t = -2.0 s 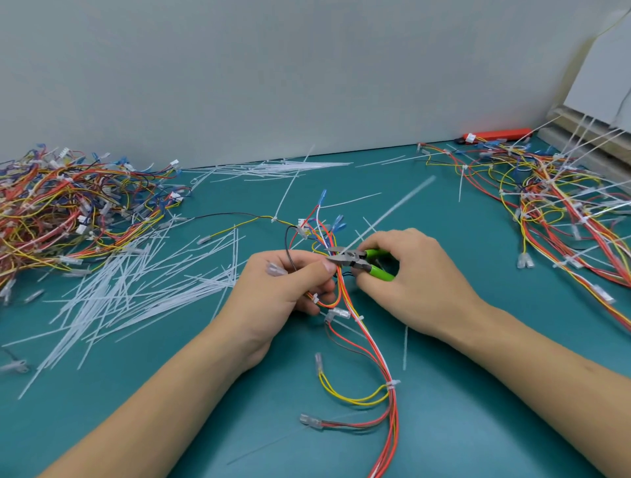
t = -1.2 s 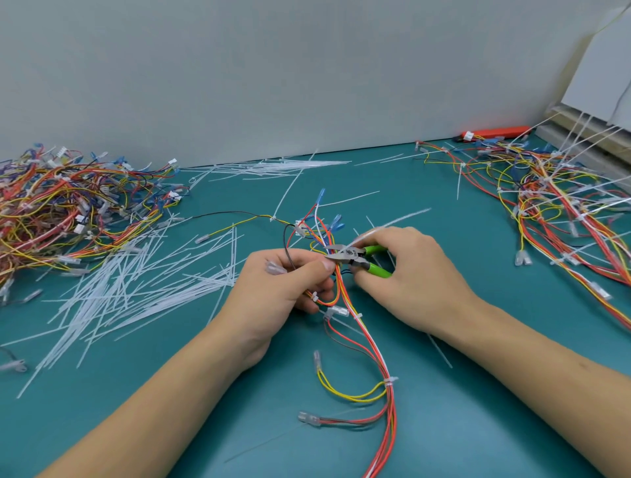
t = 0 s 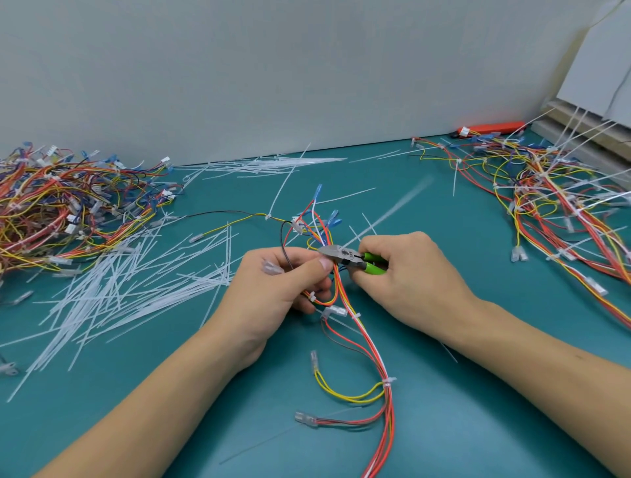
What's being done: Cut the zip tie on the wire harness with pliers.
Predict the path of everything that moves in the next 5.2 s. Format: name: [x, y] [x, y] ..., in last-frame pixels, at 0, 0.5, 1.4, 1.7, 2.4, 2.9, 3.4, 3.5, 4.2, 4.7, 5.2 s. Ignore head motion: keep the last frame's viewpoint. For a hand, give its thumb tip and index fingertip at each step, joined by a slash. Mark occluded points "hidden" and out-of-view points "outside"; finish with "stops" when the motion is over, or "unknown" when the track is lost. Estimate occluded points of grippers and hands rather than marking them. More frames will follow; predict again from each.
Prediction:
right hand: [357, 267]/[381, 271] [353, 268]/[345, 258] [354, 262]/[345, 255] [355, 267]/[345, 258] [357, 265]/[348, 249] [355, 267]/[345, 254] [356, 267]/[378, 274] [359, 268]/[383, 275] [357, 267]/[353, 267] [359, 261]/[346, 247] [355, 264]/[346, 257]

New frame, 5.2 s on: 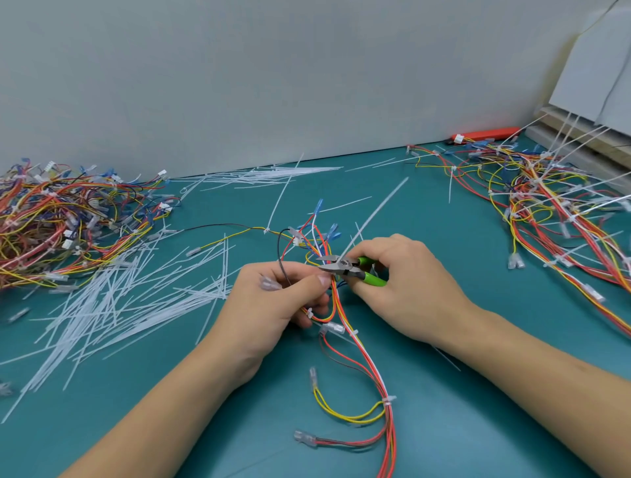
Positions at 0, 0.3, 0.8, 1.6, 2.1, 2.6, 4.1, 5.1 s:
right hand: [351, 275]/[342, 268] [350, 276]/[346, 277] [356, 276]/[358, 282] [351, 280]/[343, 278] [353, 269]/[349, 267] [353, 276]/[350, 281] [357, 281]/[345, 276] [353, 279]/[354, 282]

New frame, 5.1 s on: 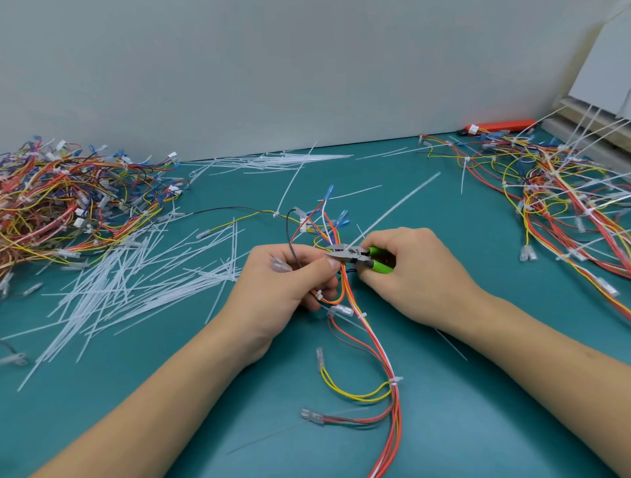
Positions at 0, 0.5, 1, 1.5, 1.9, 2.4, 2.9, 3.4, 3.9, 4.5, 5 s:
green-handled cutting pliers: [367, 258] [370, 254] [366, 261] [378, 245] [366, 260] [368, 256] [367, 259] [375, 243] [368, 261] stops
right hand: [362, 266]/[363, 268] [358, 258]/[358, 260] [361, 264]/[360, 267] [360, 247]/[366, 252] [363, 263]/[357, 266] [367, 263]/[353, 254] [365, 262]/[359, 264] [364, 249]/[363, 249] [364, 261]/[357, 263] [361, 264]/[356, 262] [363, 261]/[370, 268]

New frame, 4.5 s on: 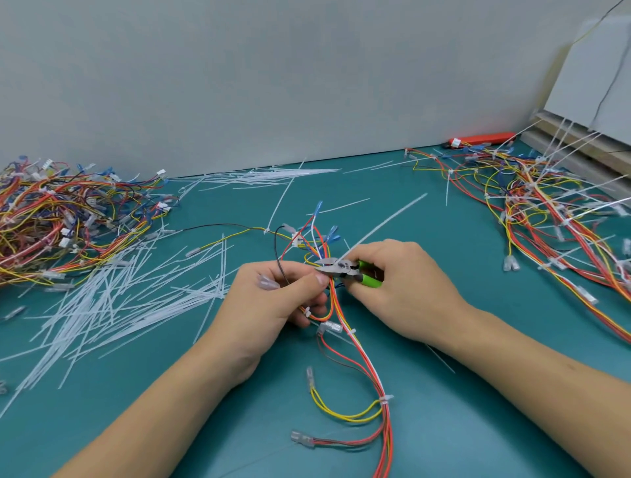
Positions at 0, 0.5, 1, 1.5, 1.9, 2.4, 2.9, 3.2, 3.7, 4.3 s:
green-handled cutting pliers: [355, 271] [356, 275] [357, 270] [364, 260] [399, 219] [367, 237] [410, 224] [417, 217] [418, 213] [366, 262]
multicolored wire harness: [345, 327] [346, 328] [343, 325] [344, 326] [341, 322] [356, 337] [390, 306] [413, 302] [432, 282] [394, 314]
left hand: [324, 280]/[326, 288] [323, 279]/[328, 286] [322, 277]/[324, 286] [322, 276]/[326, 285] [320, 273]/[326, 280] [342, 285]/[345, 288] [266, 222]/[293, 234] [272, 232]/[281, 224] [273, 231]/[280, 224] [307, 255]/[312, 254]
right hand: [349, 279]/[345, 277] [351, 275]/[358, 282] [349, 275]/[344, 273] [342, 259]/[374, 278] [369, 224]/[376, 240] [335, 240]/[341, 260] [373, 225]/[368, 212] [381, 228]/[370, 216] [391, 220]/[382, 217] [339, 264]/[339, 264]

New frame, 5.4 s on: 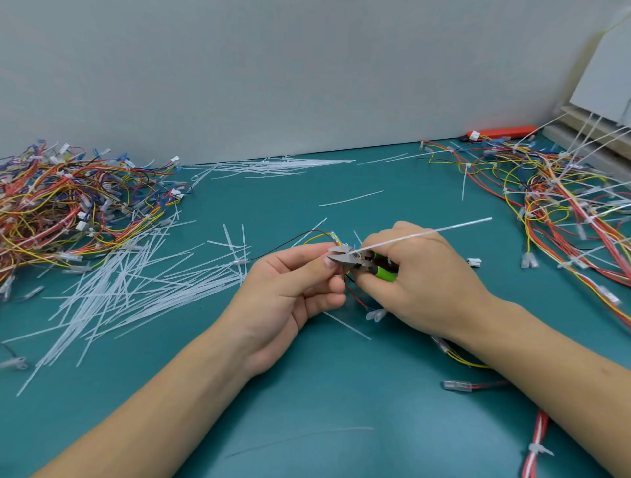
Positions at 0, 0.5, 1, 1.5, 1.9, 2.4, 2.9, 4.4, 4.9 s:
green-handled cutting pliers: [371, 264] [372, 266] [373, 266] [373, 265] [369, 261] [360, 247] [361, 252] stops
left hand: [336, 265]/[347, 254] [342, 267]/[354, 256] [341, 265]/[351, 258] [345, 280]/[357, 257] [348, 265]/[352, 255] [330, 253]/[339, 242] [325, 257]/[336, 251] [329, 259]/[339, 249] [331, 259]/[339, 250]
right hand: [360, 268]/[376, 279] [361, 270]/[359, 275] [364, 272]/[387, 280] [359, 273]/[373, 274] [356, 275]/[352, 256] [361, 265]/[361, 247] [367, 264]/[383, 263] [366, 262]/[358, 235] [365, 263]/[376, 261]

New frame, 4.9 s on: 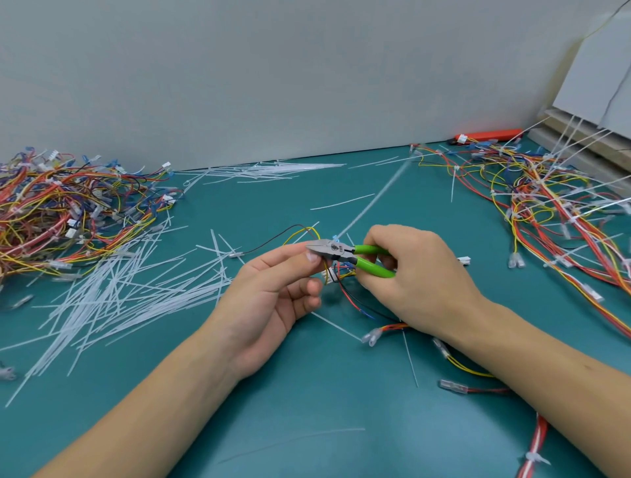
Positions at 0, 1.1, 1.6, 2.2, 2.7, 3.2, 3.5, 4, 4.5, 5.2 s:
right hand: [357, 265]/[367, 264] [352, 262]/[352, 237] [357, 262]/[355, 239] [356, 261]/[354, 236] [359, 264]/[361, 249] [360, 263]/[359, 239] [360, 264]/[357, 243] [361, 264]/[373, 266] [362, 267]/[355, 245] [356, 264]/[354, 241]

